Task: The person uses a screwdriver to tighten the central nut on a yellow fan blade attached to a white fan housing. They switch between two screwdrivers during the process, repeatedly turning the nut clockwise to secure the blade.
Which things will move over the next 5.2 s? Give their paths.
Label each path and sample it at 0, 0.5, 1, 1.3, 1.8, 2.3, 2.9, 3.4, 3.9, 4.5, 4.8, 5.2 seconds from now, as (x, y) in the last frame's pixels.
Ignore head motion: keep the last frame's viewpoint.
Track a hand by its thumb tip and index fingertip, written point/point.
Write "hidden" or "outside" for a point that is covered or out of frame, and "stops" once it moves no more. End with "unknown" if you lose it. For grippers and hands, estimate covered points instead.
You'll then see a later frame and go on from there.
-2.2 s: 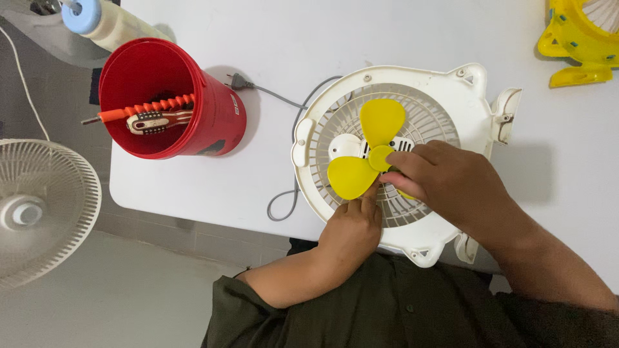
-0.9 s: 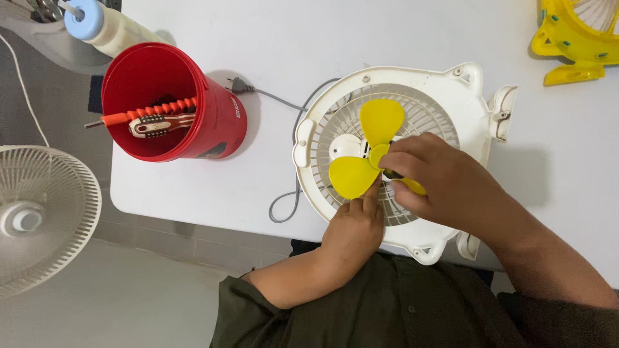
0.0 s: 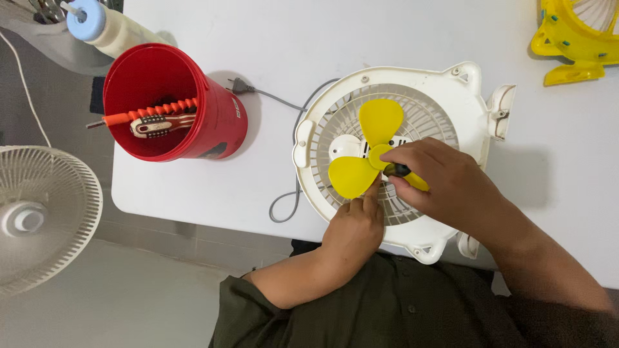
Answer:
small black and yellow screwdriver: (397, 170) (403, 170) (402, 169) (397, 174) (402, 170) (401, 170) (406, 166) (408, 167) (406, 167) (408, 166) stops
right hand: (390, 184)/(390, 158) (399, 182)/(397, 154) (395, 181)/(397, 150) (400, 190)/(394, 163) (406, 184)/(400, 159) (398, 186)/(398, 157) (408, 179)/(404, 153) (401, 181)/(402, 152) (401, 181)/(403, 149) (405, 178)/(406, 150) (409, 177)/(408, 150) (410, 176)/(410, 149)

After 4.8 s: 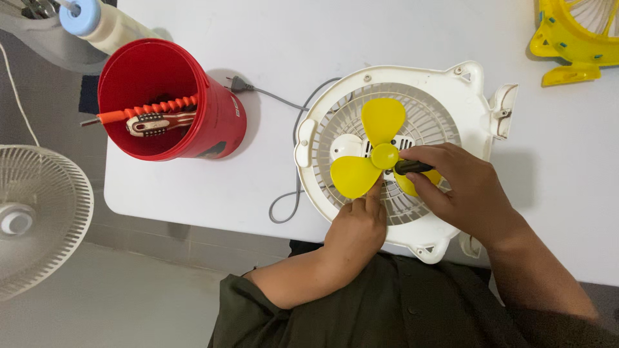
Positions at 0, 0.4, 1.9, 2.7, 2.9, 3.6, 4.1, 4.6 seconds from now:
small black and yellow screwdriver: (411, 167) (413, 167) (398, 172) (399, 177) (402, 170) (485, 157) (517, 152) (509, 162)
large screwdriver with stars-and-stripes handle: (159, 123) (159, 123) (159, 123) (159, 123) (159, 123) (188, 129) (127, 117) (444, 218)
left hand: (372, 214)/(369, 199) (373, 213)/(369, 200) (378, 214)/(375, 199) (378, 216)/(378, 200) (378, 232)/(381, 214) (146, 136)/(143, 118) (132, 137)/(76, 95) (398, 254)/(420, 240)
right hand: (409, 178)/(409, 152) (411, 178)/(411, 151) (399, 185)/(400, 157) (408, 185)/(409, 156) (433, 166)/(449, 139) (529, 167)/(545, 170) (519, 162)/(541, 166) (427, 225)/(452, 174)

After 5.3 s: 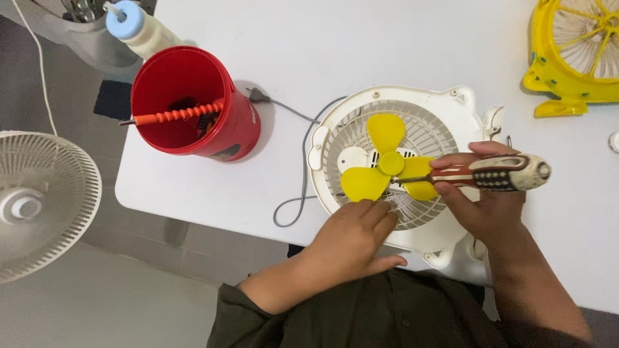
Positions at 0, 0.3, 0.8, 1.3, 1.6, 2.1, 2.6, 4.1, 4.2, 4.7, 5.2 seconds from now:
large screwdriver with stars-and-stripes handle: (474, 174) (456, 178) (446, 180) (444, 183) (445, 183) (437, 186) (431, 170) (425, 172) (425, 172) (424, 175) (426, 177)
left hand: (399, 264)/(395, 215) (400, 259)/(396, 209) (387, 248)/(384, 202) (385, 247)/(382, 204) (382, 246)/(382, 202) (383, 240)/(382, 200) (379, 233)/(382, 199) stops
right hand: (437, 180)/(471, 145) (423, 185)/(432, 164) (416, 189)/(437, 154) (415, 191)/(436, 155) (415, 191)/(438, 155) (411, 195)/(420, 154) (412, 186)/(426, 139) (408, 182)/(427, 139) (408, 181)/(429, 138) (409, 186)/(427, 139) (412, 189)/(427, 141)

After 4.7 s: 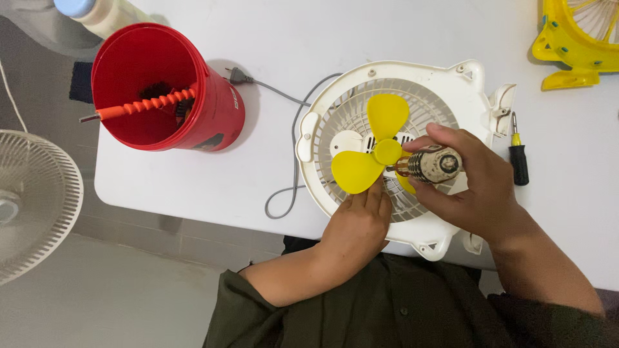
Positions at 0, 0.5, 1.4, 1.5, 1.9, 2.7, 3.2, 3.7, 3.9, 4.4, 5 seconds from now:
large screwdriver with stars-and-stripes handle: (426, 165) (428, 168) (430, 167) (430, 168) (429, 167) (540, 161) (581, 128) (549, 136) (557, 140) (537, 137) (510, 157)
white fan housing with yellow blade: (396, 156) (396, 156) (396, 156) (396, 156) (396, 156) (396, 156) (396, 156) (396, 156) (396, 156) (396, 156) (382, 151)
left hand: (375, 225)/(379, 188) (374, 228)/(379, 188) (375, 235)/(379, 190) (374, 231)/(379, 189) (374, 225)/(379, 188) (391, 260)/(391, 224) outside outside/(522, 313) (506, 342)/(526, 293) (458, 283)/(476, 236) (349, 238)/(331, 214)
right hand: (410, 179)/(430, 128) (413, 182)/(430, 130) (417, 179)/(433, 129) (417, 179)/(435, 129) (416, 179)/(432, 129) (545, 161)/(597, 123) (574, 144)/outside (549, 155)/(585, 166) (553, 162)/(588, 173) (550, 151)/(581, 156) (518, 171)/(569, 168)

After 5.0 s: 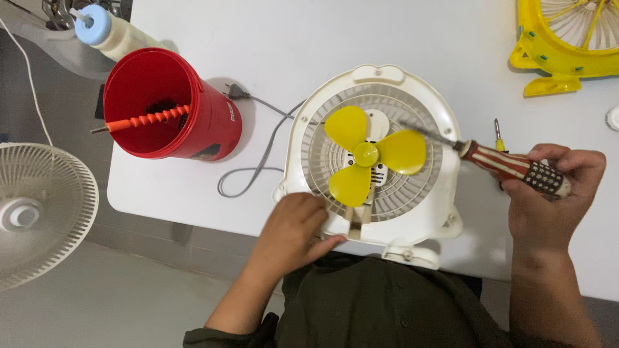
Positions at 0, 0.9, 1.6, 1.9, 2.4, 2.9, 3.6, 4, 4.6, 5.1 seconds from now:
large screwdriver with stars-and-stripes handle: (498, 162) (458, 189) (400, 179) (381, 184) (386, 171) (383, 181) (376, 183) (375, 181) (382, 170) (388, 161)
left hand: (341, 241)/(324, 218) (355, 206)/(351, 178) (357, 212)/(350, 178) (357, 212)/(349, 168) (370, 207)/(355, 161) (366, 195)/(354, 155) (357, 195)/(358, 158) stops
right hand: (507, 176)/(555, 172) (451, 197)/(508, 182) (388, 192)/(385, 161) (372, 201)/(373, 165) (371, 181)/(426, 170) (387, 201)/(391, 172) (372, 193)/(383, 171) (372, 189)/(374, 162) (401, 172)/(373, 170) (386, 189)/(437, 161)

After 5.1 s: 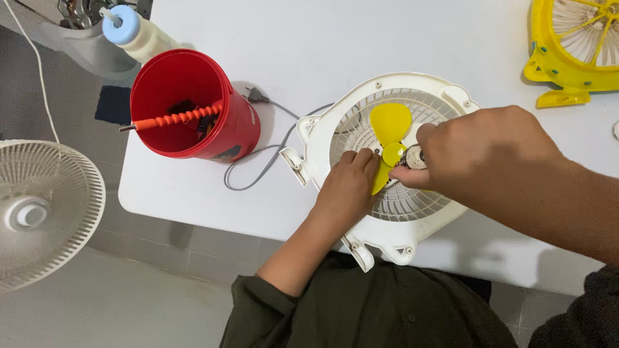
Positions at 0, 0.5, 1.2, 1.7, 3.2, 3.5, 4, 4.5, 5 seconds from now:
large screwdriver with stars-and-stripes handle: (414, 159) (403, 173) (402, 169) (405, 174) hidden hidden hidden (402, 177) (410, 166)
left hand: (375, 192)/(378, 159) (378, 191)/(378, 159) (382, 181)/(377, 159) (385, 186)/(375, 164) stops
right hand: (411, 185)/(462, 159) (434, 174)/(415, 154) (379, 186)/(387, 142) (402, 189)/(422, 163) (426, 187)/(399, 177) (428, 186)/(399, 179) (394, 177)/(412, 149) (407, 192)/(400, 160) (386, 178)/(409, 122)

